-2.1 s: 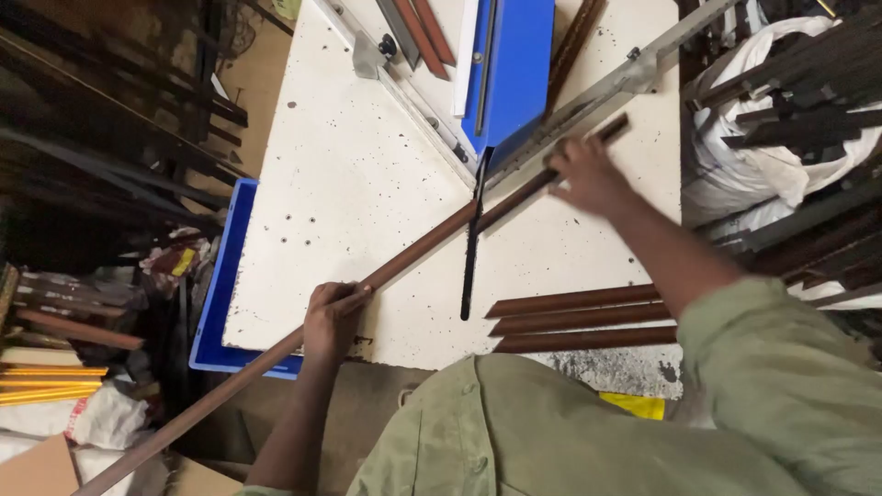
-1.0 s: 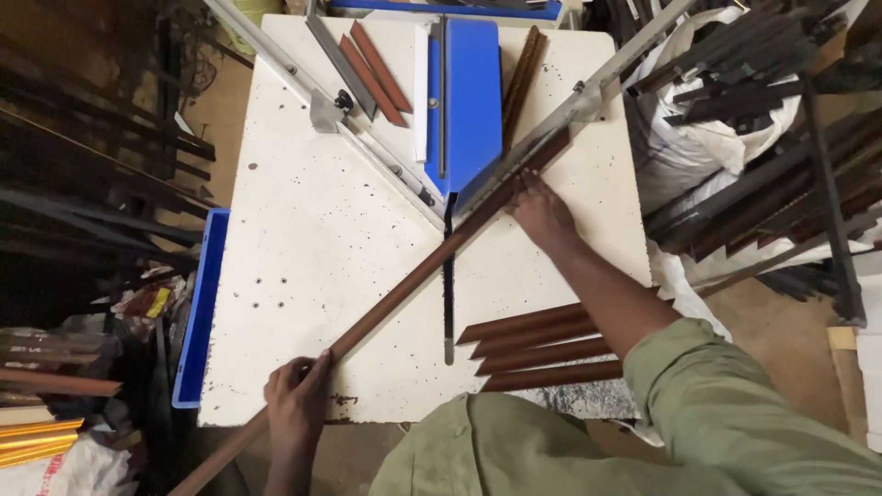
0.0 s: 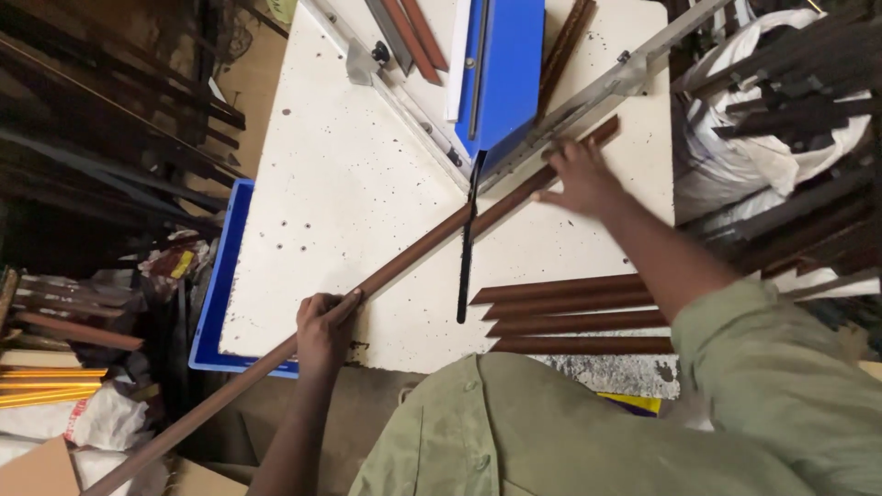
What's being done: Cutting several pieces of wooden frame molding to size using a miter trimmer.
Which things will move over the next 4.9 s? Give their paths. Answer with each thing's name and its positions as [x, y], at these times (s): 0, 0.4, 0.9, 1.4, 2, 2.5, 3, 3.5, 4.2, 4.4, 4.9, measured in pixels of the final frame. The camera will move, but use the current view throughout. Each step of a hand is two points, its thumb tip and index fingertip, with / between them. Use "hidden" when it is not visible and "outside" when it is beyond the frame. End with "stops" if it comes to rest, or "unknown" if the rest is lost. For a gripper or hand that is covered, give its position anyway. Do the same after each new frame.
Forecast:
brown molding strip (long stock): [283, 351] [329, 343] [403, 278] [392, 268] [323, 316] [324, 330] [401, 255] [427, 240] [382, 275] [374, 281] [468, 238]
short brown molding piece: [544, 176] [563, 278] [551, 267] stops
short brown molding piece: hidden hidden hidden hidden [543, 143] [578, 259] [555, 251] stops
short brown molding piece: hidden hidden hidden hidden hidden hidden hidden hidden [545, 148] [551, 172] [558, 229]
left hand: [358, 307]/[360, 287] [406, 296]/[410, 279] [423, 276]/[423, 258] [360, 301]/[366, 283] [369, 293]/[369, 279] [406, 286]/[411, 272] [429, 273]/[433, 259] [374, 291]/[381, 277] [381, 287]/[386, 271] [381, 287]/[383, 271] [449, 230]/[449, 217]
right hand: [538, 203]/[552, 156] [560, 265]/[577, 257] [512, 188]/[533, 153] [547, 149]/[568, 121] [540, 155]/[557, 152] [565, 254]/[571, 248] [505, 204]/[528, 168] [537, 164]/[555, 132] [547, 166]/[548, 144] [550, 194]/[549, 167] [522, 243]/[516, 223]

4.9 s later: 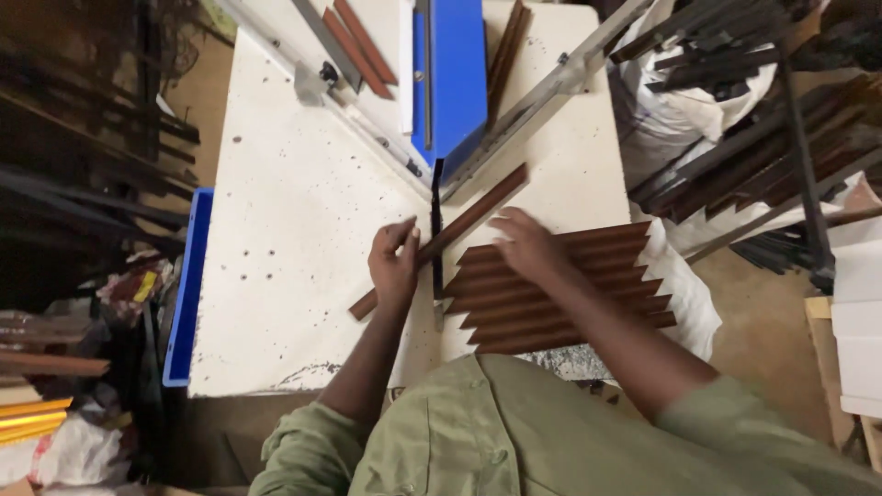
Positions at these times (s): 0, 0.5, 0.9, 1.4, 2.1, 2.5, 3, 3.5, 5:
brown molding strip (long stock): [441, 241] [481, 161] [492, 127] [503, 131] [521, 191] [361, 181] [364, 148] [367, 114] [220, 232]
short brown molding piece: [558, 242] [558, 242] [558, 242] [558, 242] [558, 242] [558, 242] [558, 242] [558, 242] [389, 202]
left hand: [422, 235]/[420, 222] [319, 311]/[318, 300] [298, 304]/[293, 288] [290, 286]/[287, 276] [319, 307]/[316, 291] [405, 200]/[375, 177] [393, 166]/[379, 136] [407, 163]/[378, 107] [424, 236]/[401, 208]
right hand: [495, 242]/[488, 222] [529, 159]/[526, 160] [489, 173]/[520, 153] [487, 173]/[522, 147] [595, 192]/[587, 179] [479, 234]/[476, 210] [620, 286]/[616, 275] [618, 264]/[615, 248] [484, 220]/[480, 206]

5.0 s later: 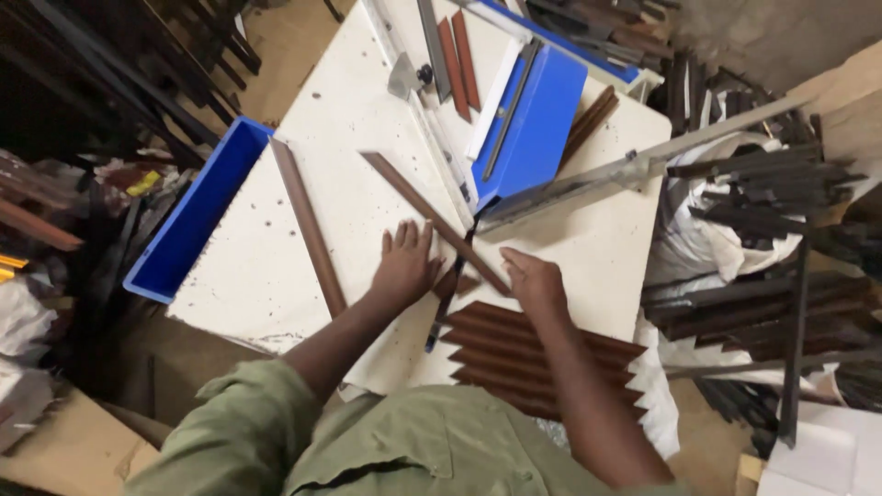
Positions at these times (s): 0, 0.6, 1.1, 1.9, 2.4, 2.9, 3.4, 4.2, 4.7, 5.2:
short brown molding piece: [532, 344] [532, 344] [532, 344] [532, 344] [532, 344] [532, 344] [523, 336] [415, 199] [430, 173] [434, 154]
short brown molding piece: [540, 332] [540, 332] [540, 332] [515, 260] [434, 180] [437, 158] [400, 169] [285, 192] stops
short brown molding piece: [436, 222] [452, 157] [448, 145] [300, 213] [271, 201] stops
left hand: [441, 257]/[430, 223] [453, 204]/[447, 156] [457, 181]/[451, 130] [360, 262]/[355, 237] [440, 190]/[435, 162] [447, 196]/[433, 135] [423, 197]/[425, 161] [435, 225]/[423, 191] [444, 218]/[430, 154] [447, 196]/[437, 136]
right hand: [504, 265]/[505, 250] [703, 353]/[692, 330] [627, 375]/[622, 369] [572, 302]/[579, 291] [568, 331]/[571, 311] [621, 358]/[623, 343] [592, 353]/[590, 329] [512, 292]/[510, 276] [618, 374]/[620, 359] [597, 362]/[599, 339]

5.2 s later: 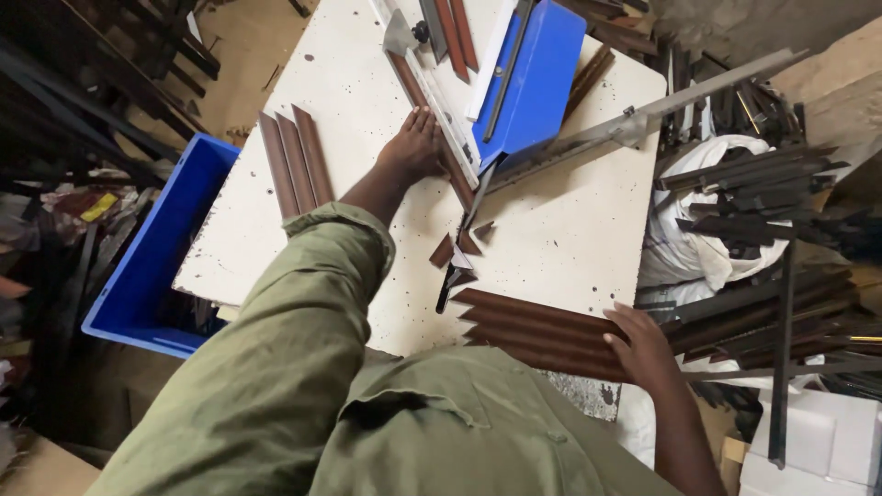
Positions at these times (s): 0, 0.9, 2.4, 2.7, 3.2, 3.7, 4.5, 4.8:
short brown molding piece: [549, 331] [549, 331] [544, 335] [541, 330] [565, 324] [492, 224] [437, 143] [436, 129]
short brown molding piece: [540, 314] [425, 195] [437, 137] [434, 152] [404, 171] [338, 156] [332, 115] [332, 115]
short brown molding piece: [434, 138] [319, 206] [325, 151] [320, 166] stops
left hand: [449, 180]/[436, 119] [429, 220]/[419, 188] [403, 160]/[404, 139] [443, 161]/[437, 155] [412, 191]/[426, 173] [400, 220]/[390, 227] [438, 180]/[424, 116] [440, 164]/[426, 98]
right hand: [608, 335]/[608, 312] [508, 258]/[507, 241] [603, 363]/[610, 350] [608, 365]/[616, 354] [612, 374]/[621, 368] [543, 267]/[548, 259] [620, 338]/[623, 327] [623, 332]/[623, 323]

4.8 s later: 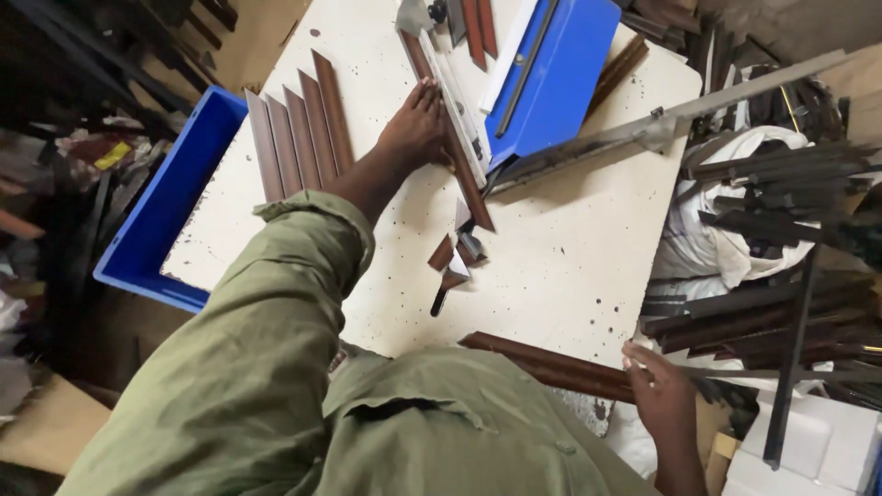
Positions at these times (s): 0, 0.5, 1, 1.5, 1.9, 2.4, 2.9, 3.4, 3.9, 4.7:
short brown molding piece: [562, 380] [562, 380] [562, 380] [562, 380] [562, 380] [562, 380] [562, 380] [564, 362] [587, 308] [440, 162]
short brown molding piece: [551, 361] [543, 354] [543, 366] [549, 339] [448, 202] [443, 158] [453, 137] [460, 124] [378, 140] [339, 129]
short brown molding piece: [448, 131] [437, 122] [380, 130] [351, 149] [340, 154] stops
left hand: [450, 166]/[440, 96] [456, 171]/[448, 107] [407, 174]/[430, 160] [388, 252]/[392, 226] [441, 219]/[428, 197] [439, 143]/[429, 112] [452, 169]/[438, 89] [452, 143]/[457, 109] [355, 155]/[391, 144] [433, 146]/[433, 120]
right hand: [627, 359]/[628, 349] [595, 375]/[597, 350] [594, 386]/[599, 366] [598, 369]/[605, 358] [498, 242]/[505, 234] [610, 356]/[618, 344] [633, 362]/[633, 349] [604, 391]/[607, 360] [613, 353]/[624, 332] [595, 362]/[604, 348]

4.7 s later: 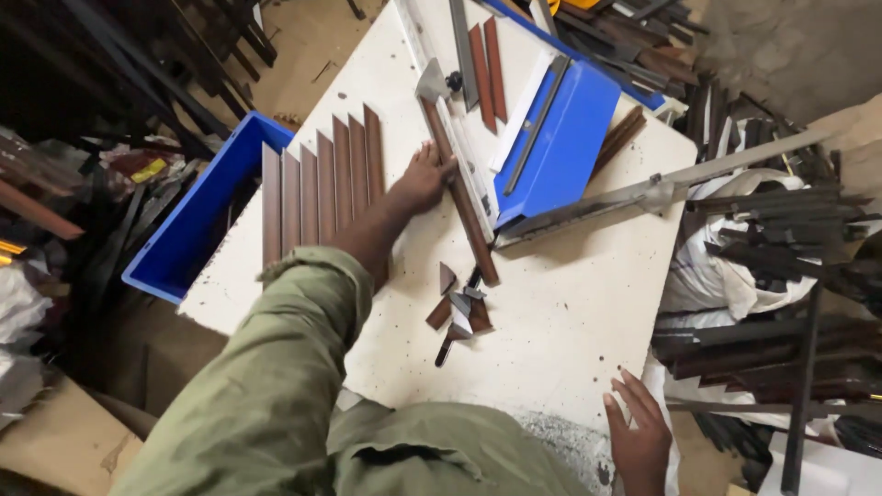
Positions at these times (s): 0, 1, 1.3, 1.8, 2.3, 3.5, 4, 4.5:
brown molding strip (long stock): [271, 207] [271, 207] [271, 207] [284, 235] [292, 206] hidden hidden hidden
short brown molding piece: [459, 193] [452, 164] [398, 172] [399, 195] [405, 175] hidden hidden hidden
short brown molding piece: [375, 165] [375, 165] [375, 165] [375, 165] [381, 185] hidden hidden hidden
left hand: [452, 178]/[452, 153] [440, 172]/[462, 167] [403, 189]/[418, 176] [352, 226]/[314, 196] [420, 227]/[415, 202] [225, 384]/[223, 388] unknown
right hand: [607, 398]/[616, 384] [626, 392]/[643, 367] [616, 418]/[623, 396] [579, 389]/[577, 370] [602, 385]/[605, 368] [490, 303]/[502, 275] [653, 373]/[654, 365] [474, 407]/[493, 417]

